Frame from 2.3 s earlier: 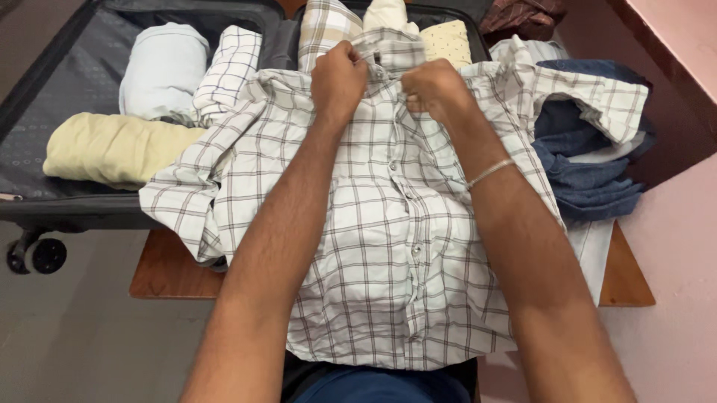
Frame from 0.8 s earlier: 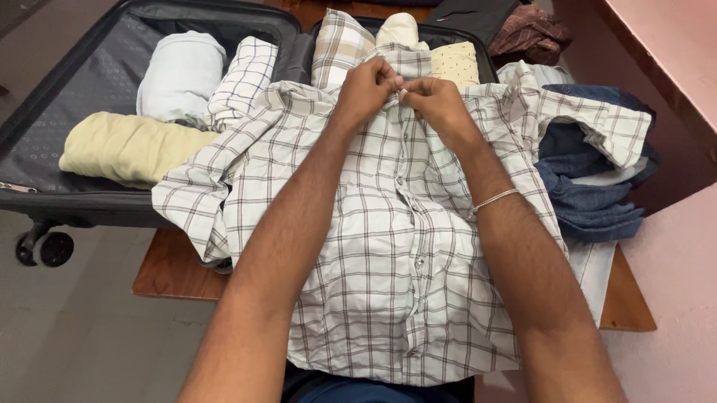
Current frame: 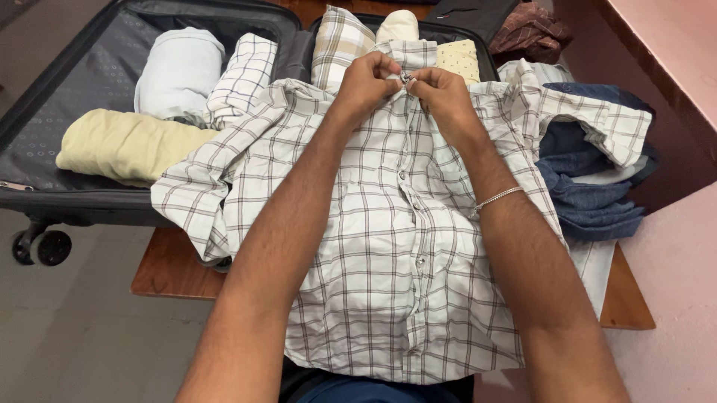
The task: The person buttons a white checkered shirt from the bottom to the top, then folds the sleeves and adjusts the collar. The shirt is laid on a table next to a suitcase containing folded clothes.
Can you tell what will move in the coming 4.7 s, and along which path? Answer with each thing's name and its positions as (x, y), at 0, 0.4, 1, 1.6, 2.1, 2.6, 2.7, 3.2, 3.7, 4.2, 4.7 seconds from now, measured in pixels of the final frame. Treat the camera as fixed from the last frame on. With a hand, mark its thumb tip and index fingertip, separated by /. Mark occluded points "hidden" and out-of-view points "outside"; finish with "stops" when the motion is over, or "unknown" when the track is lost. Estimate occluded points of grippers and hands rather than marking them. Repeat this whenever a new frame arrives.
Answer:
left hand: (399, 84)/(399, 74) (401, 82)/(396, 74) (395, 76)/(392, 74) (397, 83)/(396, 79) (395, 94)/(396, 94) (400, 92)/(402, 91) (403, 91)/(403, 91) (399, 89)/(399, 86) (402, 96)/(394, 97) (401, 91)/(399, 92) (406, 82)/(400, 88)

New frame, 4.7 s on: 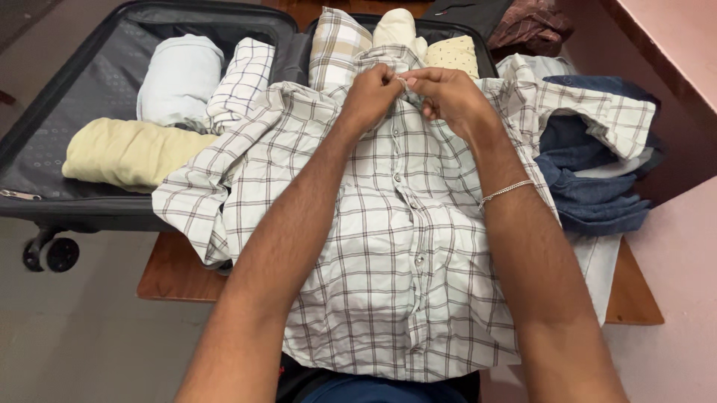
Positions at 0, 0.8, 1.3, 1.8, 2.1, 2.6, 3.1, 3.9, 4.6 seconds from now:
right hand: (411, 82)/(402, 80) (422, 66)/(414, 72) (422, 71)/(420, 72) (420, 78)/(415, 77) (419, 80)/(416, 73) (417, 79)/(414, 74) (408, 80)/(404, 67) (413, 78)/(405, 61) (416, 75)/(407, 55)

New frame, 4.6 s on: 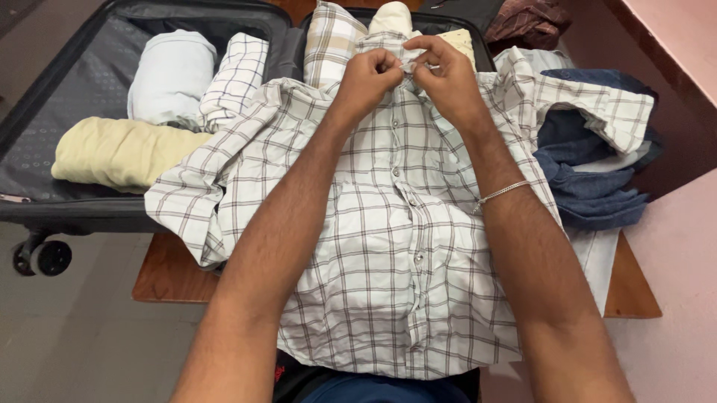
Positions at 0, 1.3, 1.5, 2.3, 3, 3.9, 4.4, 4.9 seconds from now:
left hand: (400, 72)/(398, 74) (406, 68)/(399, 73) (406, 60)/(396, 57) (409, 74)/(402, 79) (407, 72)/(405, 73) (410, 76)/(399, 89) (401, 78)/(391, 98) (383, 58)/(386, 77)
right hand: (417, 68)/(407, 47) (417, 69)/(408, 55) (422, 63)/(419, 48) (415, 67)/(412, 56) (421, 61)/(418, 52) (414, 73)/(411, 66) (404, 85)/(397, 74) (423, 69)/(429, 51)

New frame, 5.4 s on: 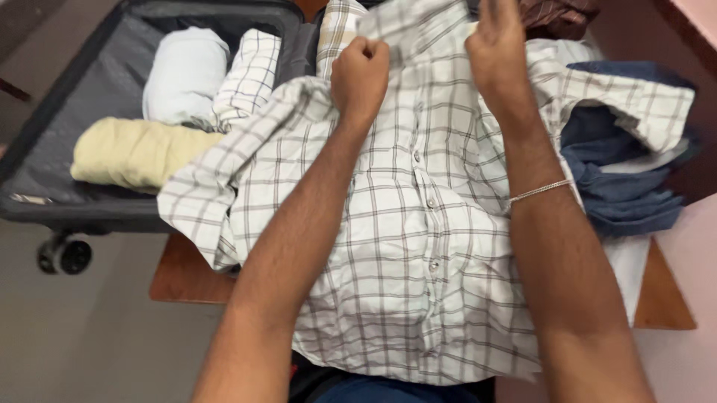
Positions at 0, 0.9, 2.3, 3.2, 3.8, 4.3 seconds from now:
left hand: (378, 44)/(377, 57) (395, 31)/(399, 58) (464, 111)/(455, 133) (457, 154)/(413, 159) (433, 124)/(432, 136) (420, 157)/(422, 161)
right hand: (470, 38)/outside (666, 94)/(667, 98) (585, 76)/(580, 47) (517, 77)/(513, 59) (506, 83)/(493, 76) (490, 96)/(477, 94)

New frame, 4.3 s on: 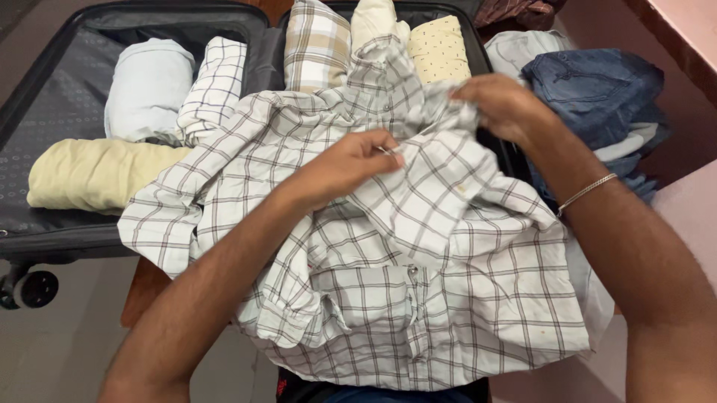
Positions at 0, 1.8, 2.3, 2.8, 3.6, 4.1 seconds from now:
white checkered button-up shirt: (390, 224) (403, 182) (400, 189) (399, 187) (385, 204) (389, 211)
left hand: (397, 160)/(399, 164) (308, 46)/(301, 40) (384, 53)/(384, 42) (397, 66)/(384, 53) (301, 157)/(307, 142) (276, 287)/(277, 263)

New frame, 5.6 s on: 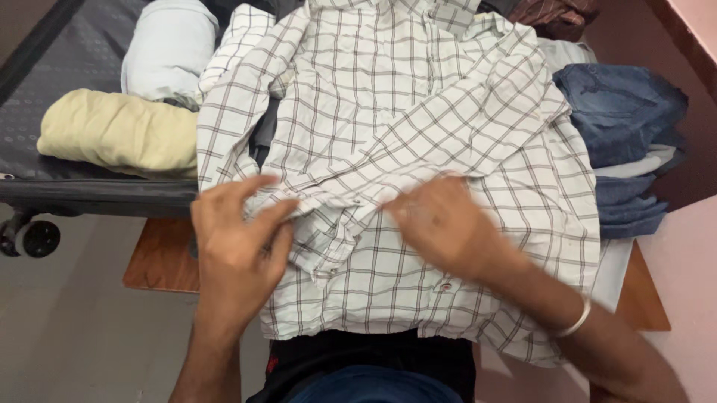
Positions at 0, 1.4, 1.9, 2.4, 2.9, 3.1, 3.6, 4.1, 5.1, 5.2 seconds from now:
left hand: (287, 230)/(292, 206) (335, 135)/(346, 119) (334, 137)/(342, 126) (333, 129)/(342, 123) (332, 128)/(339, 122) (337, 137)/(344, 124) stops
right hand: (397, 213)/(387, 206) (360, 120)/(349, 114) (353, 148)/(347, 137) (350, 151)/(348, 146) (353, 149)/(352, 145) (351, 144)/(349, 130) (351, 145)/(342, 139) (348, 145)/(340, 140) (348, 155)/(345, 147) (343, 151)/(347, 146)

